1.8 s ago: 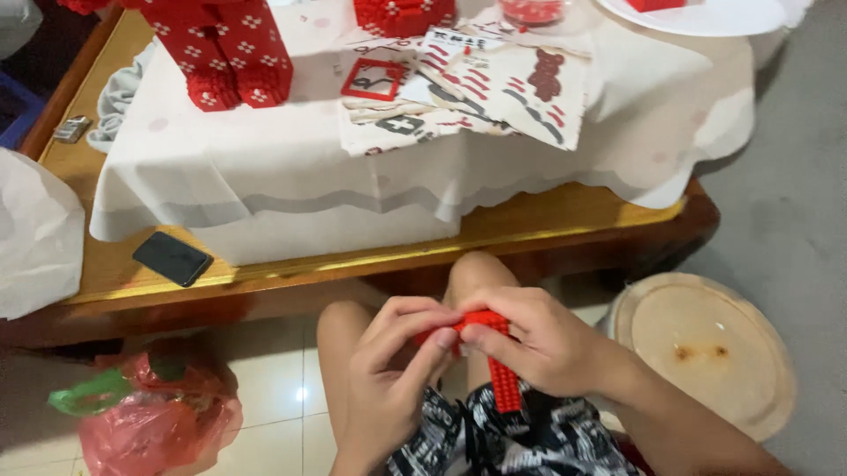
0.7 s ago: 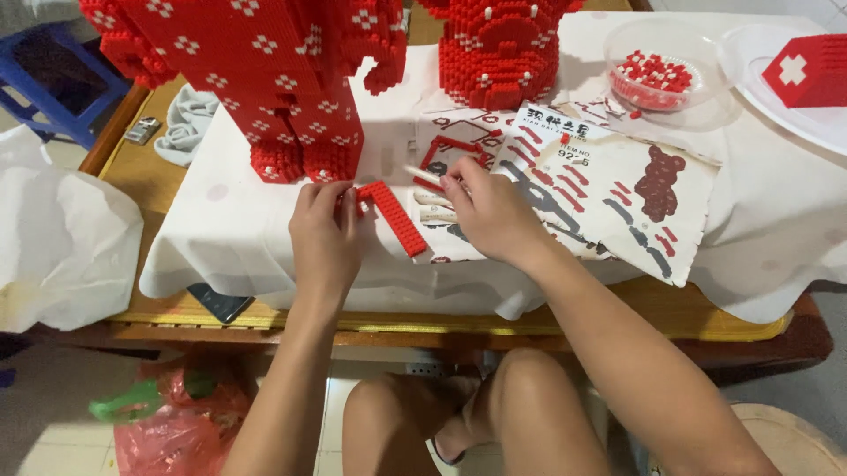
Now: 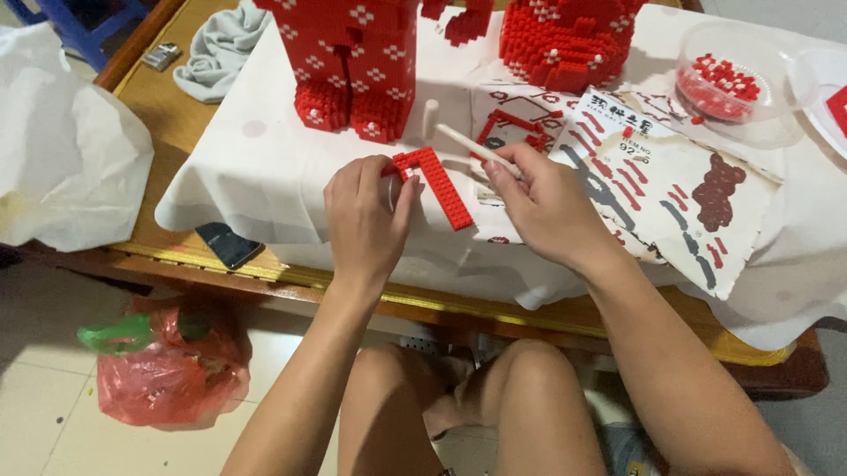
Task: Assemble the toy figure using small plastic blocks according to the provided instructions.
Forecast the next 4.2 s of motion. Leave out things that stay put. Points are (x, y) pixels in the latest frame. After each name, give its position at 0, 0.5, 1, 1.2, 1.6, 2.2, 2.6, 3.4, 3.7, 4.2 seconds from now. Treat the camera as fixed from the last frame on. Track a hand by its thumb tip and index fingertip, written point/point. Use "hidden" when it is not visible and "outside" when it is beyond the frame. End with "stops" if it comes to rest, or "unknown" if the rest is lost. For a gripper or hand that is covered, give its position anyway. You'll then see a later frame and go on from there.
red L-shaped block assembly: (435, 178) (435, 180) (434, 179) (429, 180) (439, 174) (435, 174) (433, 181) (427, 161) (463, 138) (434, 157)
small white mallet: (470, 144) (448, 134) (438, 161) (435, 169) (491, 95) (463, 123) (447, 140) (534, 112) (635, 123) (499, 166)
left hand: (417, 179)/(394, 169) (417, 178)/(385, 165) (416, 181)/(370, 157) (415, 181)/(370, 158) (416, 182)/(371, 160) (417, 180)/(371, 160) (421, 185)/(370, 161) (465, 199)/(450, 172) (447, 203)/(452, 160) (393, 196)/(420, 169)
right hand: (497, 169)/(486, 174) (474, 176)/(473, 173) (471, 176)/(476, 181) (461, 176)/(468, 185) (479, 172)/(476, 180) (462, 192)/(476, 198) (462, 186)/(467, 203) (564, 169)/(546, 191) (661, 184)/(625, 201) (517, 200)/(510, 203)

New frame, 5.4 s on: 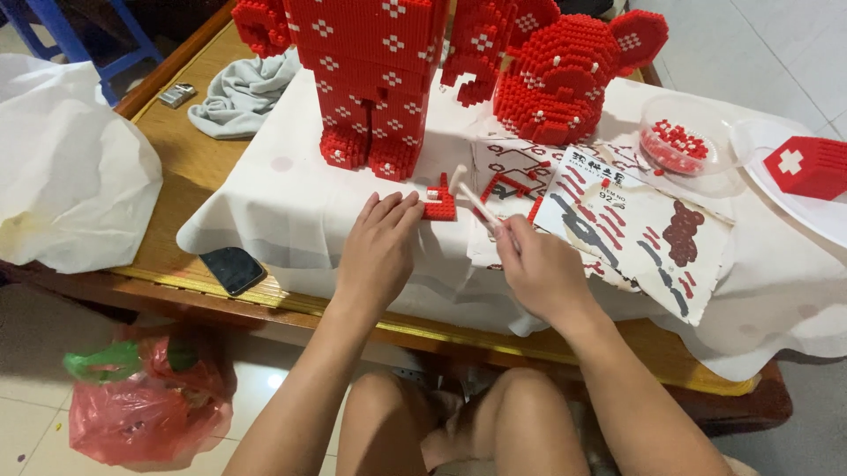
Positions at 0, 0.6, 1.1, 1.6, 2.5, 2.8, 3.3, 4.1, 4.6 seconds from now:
small white mallet: (479, 206) (599, 135) (591, 122) (502, 210) (491, 199) (572, 149) (481, 203) (483, 209) (558, 132)
right hand: (497, 233)/(501, 242) (591, 209)/(572, 198) (588, 199)/(565, 208) (514, 234)/(517, 242) (522, 238)/(520, 238) (540, 220)/(529, 234) (516, 227)/(513, 235) (518, 230)/(523, 242) (558, 205)/(548, 216)

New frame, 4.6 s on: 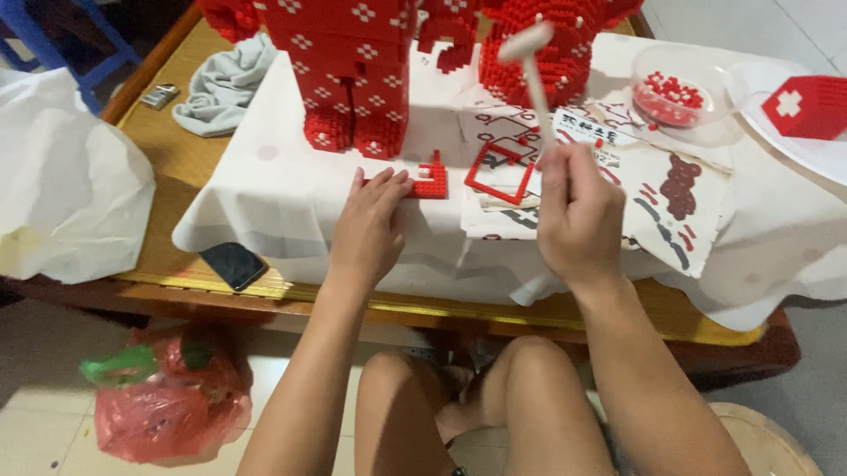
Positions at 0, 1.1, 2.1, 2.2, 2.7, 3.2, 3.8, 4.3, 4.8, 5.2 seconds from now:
red L-shaped block assembly: (429, 185) (424, 193) (486, 251) (549, 301) (676, 443) outside (761, 377) outside (761, 288) (684, 260)
small white mallet: (537, 93) (490, 163) (436, 138) stops
left hand: (397, 211)/(410, 186) (398, 212)/(412, 188) (488, 289)/(470, 263) (541, 338)/(527, 310) (545, 460)/(546, 448) outside unknown
right hand: (544, 168)/(536, 181) (515, 201)/(514, 213) (539, 257)/(470, 232) (556, 324)/(499, 265) (644, 442)/(644, 431) outside (720, 400)/(736, 373) (803, 302)/outside (705, 264)/(743, 262) (638, 248)/(662, 240)

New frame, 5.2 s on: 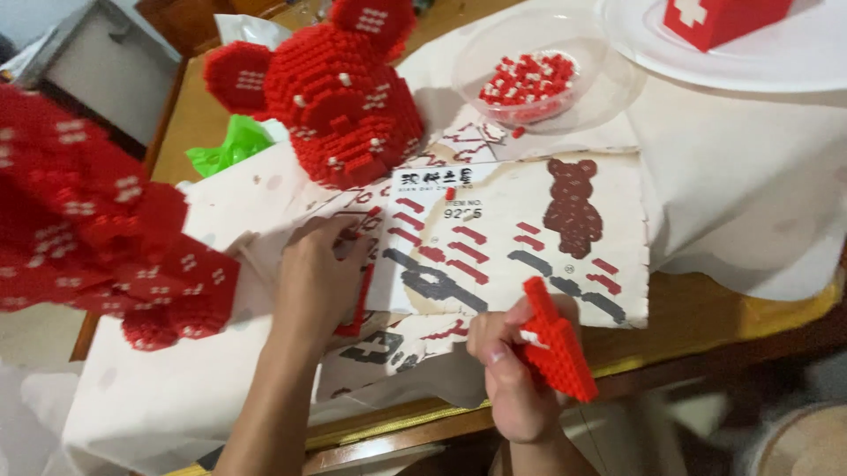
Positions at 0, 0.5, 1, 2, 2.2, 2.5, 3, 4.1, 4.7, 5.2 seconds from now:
red L-shaped block assembly: (556, 346) (492, 339) outside hidden hidden hidden hidden hidden hidden hidden
tiny red brick: (367, 222) (375, 271) outside hidden hidden hidden hidden hidden hidden hidden
left hand: (360, 239)/(358, 223) (382, 289)/(377, 265) outside unknown
right hand: (491, 346)/(510, 330) (482, 341)/(437, 365) outside unknown

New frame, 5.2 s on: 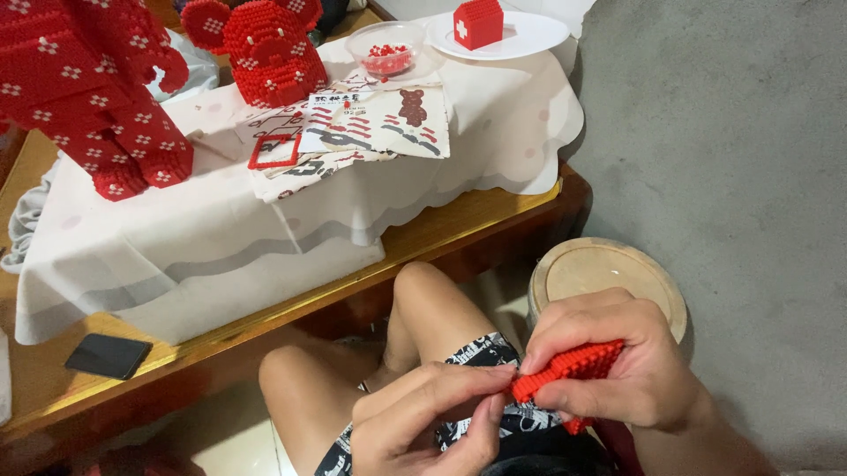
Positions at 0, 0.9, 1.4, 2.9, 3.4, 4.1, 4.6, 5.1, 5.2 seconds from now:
red L-shaped block assembly: (573, 368) (549, 359) (486, 316) (462, 161) (482, 185) (494, 262) (515, 279) (529, 284) (531, 284)
tiny red brick: (511, 383) (484, 380) (437, 325) hidden hidden hidden hidden hidden hidden
tiny red brick: hidden hidden hidden hidden (337, 138) (420, 252) (436, 290) (441, 295) (442, 295)
left hand: (504, 387)/(507, 371) (494, 393)/(486, 367) (437, 329)/(447, 322) (297, 108)/(297, 117) (339, 142)/(337, 136) (414, 263)/(417, 247) (430, 308)/(432, 289) (433, 312)/(438, 290) (435, 312)/(440, 289)
right hand: (534, 398)/(526, 374) (509, 388)/(507, 362) (456, 333)/(458, 316) (440, 172)/(431, 164) (460, 193)/(457, 191) (473, 258)/(436, 261) (485, 282)/(452, 278) (492, 285)/(459, 286) (493, 284)/(460, 286)

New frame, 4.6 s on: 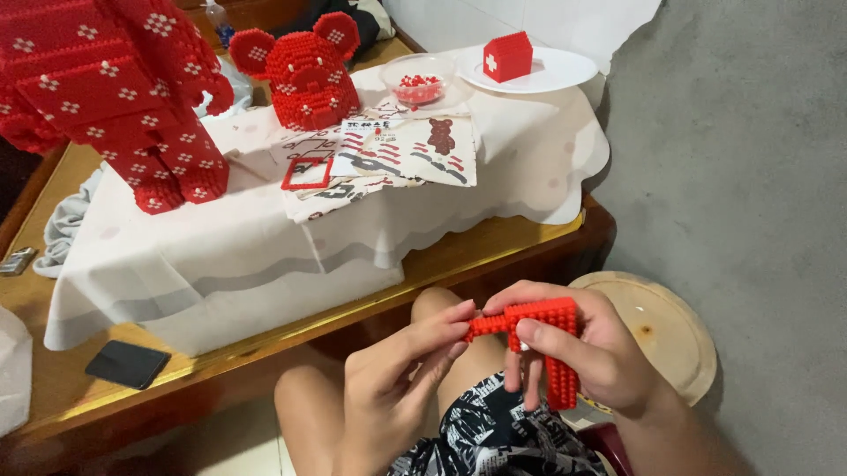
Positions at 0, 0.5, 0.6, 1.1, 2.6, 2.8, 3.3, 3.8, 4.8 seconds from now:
red L-shaped block assembly: (549, 325) (566, 332) (568, 333) (577, 336) (583, 336) (584, 336) (584, 335) (594, 337) (593, 390)
tiny red brick: (468, 332) (474, 337) (475, 337) (481, 342) (484, 341) (485, 341) (486, 335) (498, 341) (510, 399)
left hand: (461, 350)/(465, 331) (465, 355)/(471, 333) (466, 354)/(473, 332) (472, 358)/(478, 334) (472, 357)/(483, 335) (473, 356)/(485, 334) (473, 349)/(483, 337) (491, 354)/(496, 340) (527, 420)/(522, 374)
right hand: (518, 326)/(482, 318) (527, 331)/(491, 329) (529, 331)/(492, 328) (538, 335)/(499, 333) (541, 333)/(503, 332) (538, 333)/(502, 336) (539, 331)/(505, 334) (549, 338)/(511, 338) (579, 410)/(544, 381)

